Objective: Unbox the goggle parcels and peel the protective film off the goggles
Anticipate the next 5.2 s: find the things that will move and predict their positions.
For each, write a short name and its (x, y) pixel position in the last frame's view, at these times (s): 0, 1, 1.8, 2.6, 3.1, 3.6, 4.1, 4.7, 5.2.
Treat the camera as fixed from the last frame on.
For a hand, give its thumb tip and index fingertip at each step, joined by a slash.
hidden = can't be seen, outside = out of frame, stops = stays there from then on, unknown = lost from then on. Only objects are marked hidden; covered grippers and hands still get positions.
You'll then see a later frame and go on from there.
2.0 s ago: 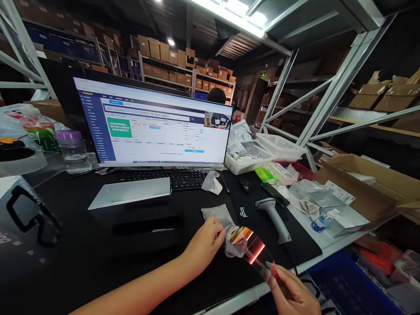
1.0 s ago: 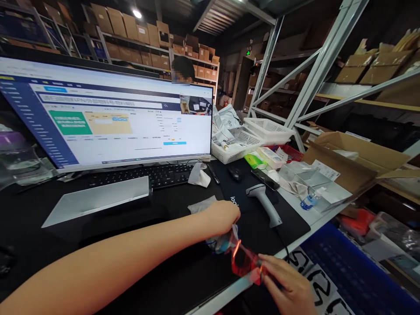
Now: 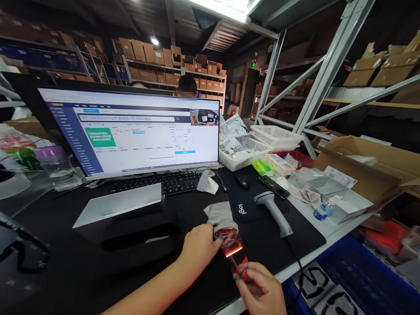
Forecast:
red mirrored goggles: (234, 254) (210, 239) (205, 229) (192, 223) (182, 215) (189, 221) hidden hidden hidden
gray drawstring pouch: (221, 220) (195, 224) (196, 208) (186, 214) (180, 213) (190, 231) (169, 258) (171, 242) (182, 240)
left hand: (217, 235)/(212, 237) (191, 234)/(187, 246) (189, 224)/(179, 234) (182, 224)/(175, 238) (167, 211)/(163, 223) (175, 210)/(170, 221) (162, 233)/(156, 237) (151, 224)/(154, 222) (162, 236)/(162, 242)
right hand: (238, 277)/(234, 281) (226, 244)/(217, 242) (215, 235)/(207, 227) (202, 222)/(196, 216) (188, 232)/(198, 217) (201, 226)/(203, 233) (176, 264)/(181, 271) (189, 238)/(193, 234) (215, 235)/(208, 235)

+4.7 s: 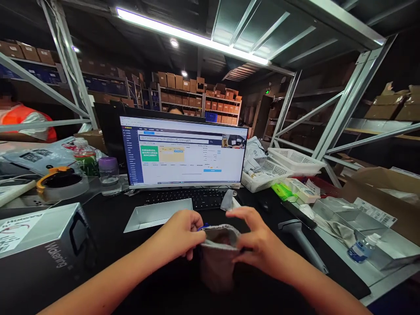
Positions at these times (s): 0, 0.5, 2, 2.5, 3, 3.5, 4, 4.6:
gray drawstring pouch: (219, 258) (225, 258) (217, 251) (233, 252) (258, 279) (256, 280) (224, 273) (176, 263)
black Wakening zip case: (177, 252) (177, 252) (177, 252) (177, 252) (177, 252) (177, 252) (178, 257) (160, 308)
left hand: (201, 238)/(202, 236) (207, 251)/(207, 257) (219, 282)/(229, 275) unknown
right hand: (233, 257)/(237, 253) (256, 257)/(248, 256) (231, 227)/(229, 229) (274, 219)/(276, 217) (299, 238)/(302, 233) outside/(254, 258) unknown

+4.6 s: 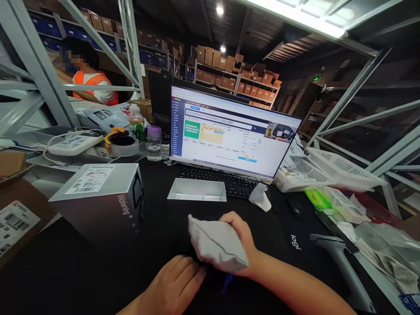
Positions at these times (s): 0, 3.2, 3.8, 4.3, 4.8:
black Wakening zip case: (200, 278) (209, 236) (197, 244) (210, 250) (222, 255)
left hand: (193, 279)/(206, 271) (207, 238)/(201, 256) (209, 262)/(204, 243) unknown
right hand: (212, 258)/(218, 234) (206, 243)/(202, 229) (196, 254)/(187, 257) unknown

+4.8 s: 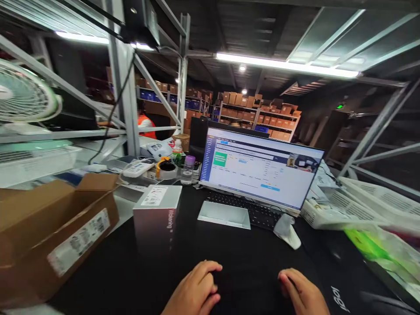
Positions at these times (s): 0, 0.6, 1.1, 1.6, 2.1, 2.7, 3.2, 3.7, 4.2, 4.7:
black Wakening zip case: (248, 287) (254, 284) (267, 269) (282, 236) (262, 235) (241, 235) (243, 239) (252, 218) (244, 226) (251, 228)
white-lined inner box tray: (224, 216) (224, 216) (224, 216) (224, 220) (229, 245) (240, 240) (242, 244) (246, 226) (241, 233) (248, 231)
goggle-printed box sleeve: (157, 214) (157, 214) (157, 214) (157, 214) (157, 214) (157, 214) (157, 214) (175, 201) (189, 209) (196, 208)
left hand: (211, 294)/(211, 299) outside/(248, 258) (252, 299)/(261, 237) (211, 230)/(211, 234) (227, 261)/(227, 267) (227, 254)/(233, 247) (179, 207)/(167, 192) (148, 191)/(149, 191) (169, 199)/(173, 201) (176, 202)/(180, 200)
right hand: (277, 278)/(275, 287) (267, 243)/(260, 255) (272, 290)/(268, 233) (307, 228)/(308, 211) (282, 222)/(283, 215) (261, 237)/(266, 250) (267, 268)/(258, 222) (257, 252)/(270, 220) (260, 258)/(266, 219) (257, 253)/(275, 218)

